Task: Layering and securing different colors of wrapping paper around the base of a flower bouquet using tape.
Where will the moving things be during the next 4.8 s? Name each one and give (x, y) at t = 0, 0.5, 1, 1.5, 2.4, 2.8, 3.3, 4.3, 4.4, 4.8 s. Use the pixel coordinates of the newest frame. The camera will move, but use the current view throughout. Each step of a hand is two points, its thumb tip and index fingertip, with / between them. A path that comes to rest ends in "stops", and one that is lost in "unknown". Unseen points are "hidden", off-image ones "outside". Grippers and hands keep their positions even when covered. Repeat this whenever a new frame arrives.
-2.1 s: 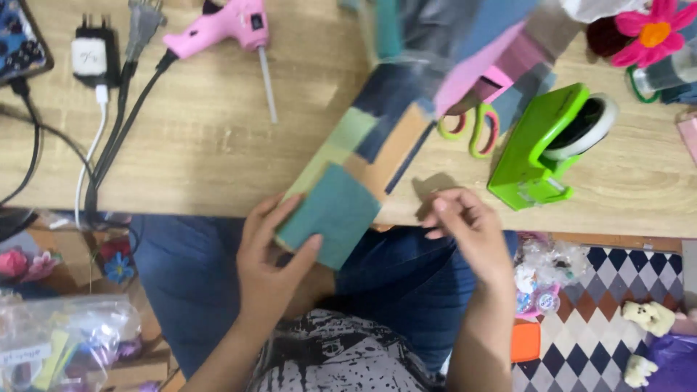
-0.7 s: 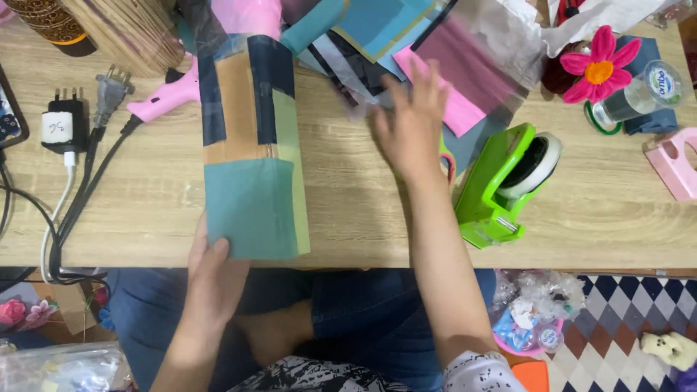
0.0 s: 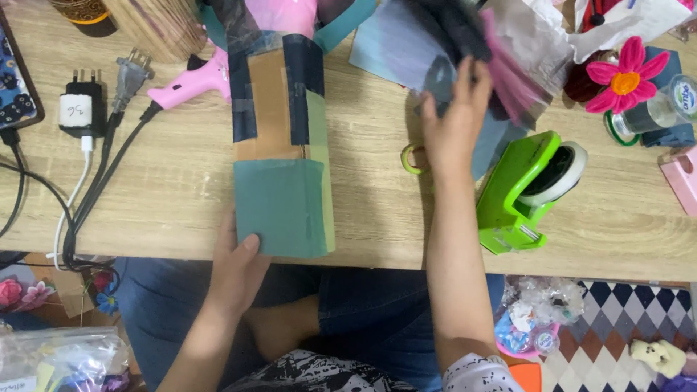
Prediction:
paper-wrapped bouquet with cardboard base: (278, 82) (274, 83) (277, 87) (280, 84) (281, 86) (281, 85) (278, 86) (304, 99) (306, 98) (324, 125)
light blue paper sheet: (392, 46) (392, 46) (399, 18) (442, 11) (387, 37) (422, 17) (563, 14) (468, 69) (481, 44) (539, 59)
pile of colored wrapping papers: (479, 49) (479, 42) (477, 32) (506, 23) (489, 29) (495, 36) (455, 93) stops
red paper sheet: hidden hidden hidden (471, 33) (391, 39) (483, 15) (596, 36) (432, 51) stops
left hand: (256, 240)/(257, 195) (256, 243)/(259, 201) (256, 250)/(259, 208) (258, 246)/(260, 204) (257, 245)/(262, 206) (260, 247)/(261, 206) (257, 250)/(259, 210) (276, 293)/(254, 228) (278, 293)/(252, 229) (309, 304)/(285, 243)
right hand: (428, 97)/(466, 60) (400, 84)/(423, 53) (412, 65)/(428, 41) (492, 56)/(540, 9) (400, 69)/(411, 49) (462, 26)/(478, 0) (601, 61)/(584, 54) (482, 51)/(493, 42) (514, 37)/(516, 35) (566, 77)/(582, 66)

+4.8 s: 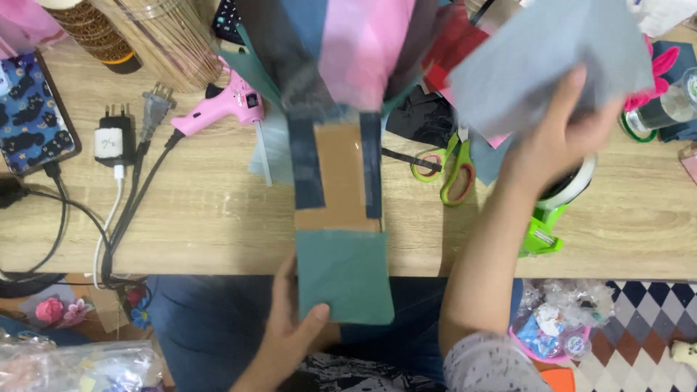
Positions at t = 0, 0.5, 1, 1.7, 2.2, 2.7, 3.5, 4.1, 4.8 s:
paper-wrapped bouquet with cardboard base: (335, 133) (353, 147) (366, 150) (366, 145) (371, 142) (369, 143) (370, 143) (370, 139) (376, 138)
light blue paper sheet: (544, 65) (399, 226) (371, 226) (366, 217) (372, 210) stops
left hand: (326, 306)/(301, 248) (340, 306)/(312, 250) (358, 263)/(349, 208) (369, 257)/(360, 192) (380, 234)/(352, 171) (363, 223)/(344, 168) (364, 231)/(336, 161) (378, 223)/(360, 163) (376, 207)/(350, 155)
right hand: (576, 76)/(593, 63) (422, 209)/(442, 184) (386, 198)/(414, 172) (371, 225)/(394, 170) (386, 217)/(404, 162) (373, 218)/(405, 158) (389, 221)/(416, 164) (389, 216)/(414, 158) (385, 203)/(408, 152)

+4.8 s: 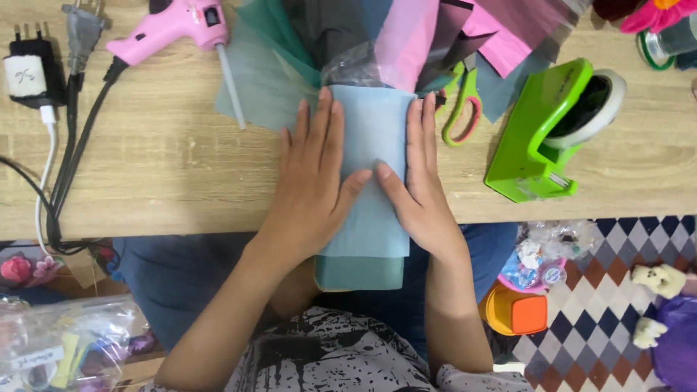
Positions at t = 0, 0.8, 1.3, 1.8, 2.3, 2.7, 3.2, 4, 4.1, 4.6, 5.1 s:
paper-wrapped bouquet with cardboard base: (370, 85) (337, 147) (334, 149) (332, 146) (330, 140) (329, 139) (325, 143) (328, 140) stops
light blue paper sheet: (368, 171) (336, 228) (333, 221) (336, 222) (334, 220) (332, 217) (331, 221) (332, 219) (333, 220) (325, 220) (328, 223)
left hand: (370, 172)/(337, 107) (337, 224)/(299, 168) (323, 208)/(301, 165) (367, 240)/(310, 186) (359, 229)/(308, 177) (367, 238)/(313, 176) (371, 246)/(311, 183) (371, 251)/(309, 180) (370, 251)/(310, 180) (370, 255)/(346, 182) (367, 256)/(345, 184)
right hand: (380, 167)/(410, 104) (350, 221)/(380, 165) (349, 219)/(383, 165) (361, 219)/(378, 163) (348, 218)/(377, 162) (361, 209)/(374, 158) (361, 213)/(373, 160) (358, 214)/(374, 157) (359, 214)/(374, 157) (357, 215)/(372, 158) (514, 206)/(518, 182)

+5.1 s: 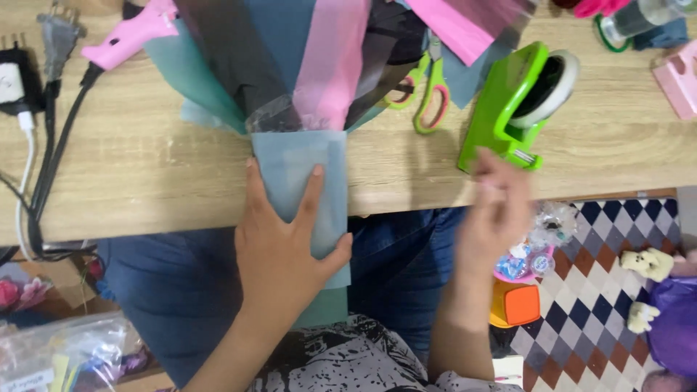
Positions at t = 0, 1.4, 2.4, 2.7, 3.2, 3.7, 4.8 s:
paper-wrapped bouquet with cardboard base: (298, 123) (297, 123) (297, 126) (295, 126) (294, 129) (294, 129) (281, 121)
strip of clear tape: hidden (514, 177) (516, 168) (517, 167) (517, 170) (504, 193) (313, 152)
right hand: (478, 175)/(481, 154) (511, 185)/(505, 198) (511, 170)/(509, 198) (513, 171)/(509, 200) (516, 172)/(511, 201) (512, 191)/(506, 212) (318, 145)/(315, 148)

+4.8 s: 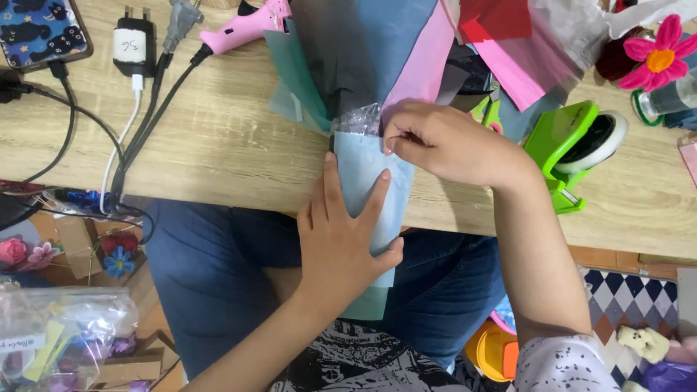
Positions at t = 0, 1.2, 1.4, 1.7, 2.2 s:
strip of clear tape: (392, 152) (386, 144) stops
right hand: (399, 147)/(393, 150) (372, 134)/(399, 140) (371, 135)/(401, 134) (369, 136)/(400, 126) (370, 139)/(408, 128)

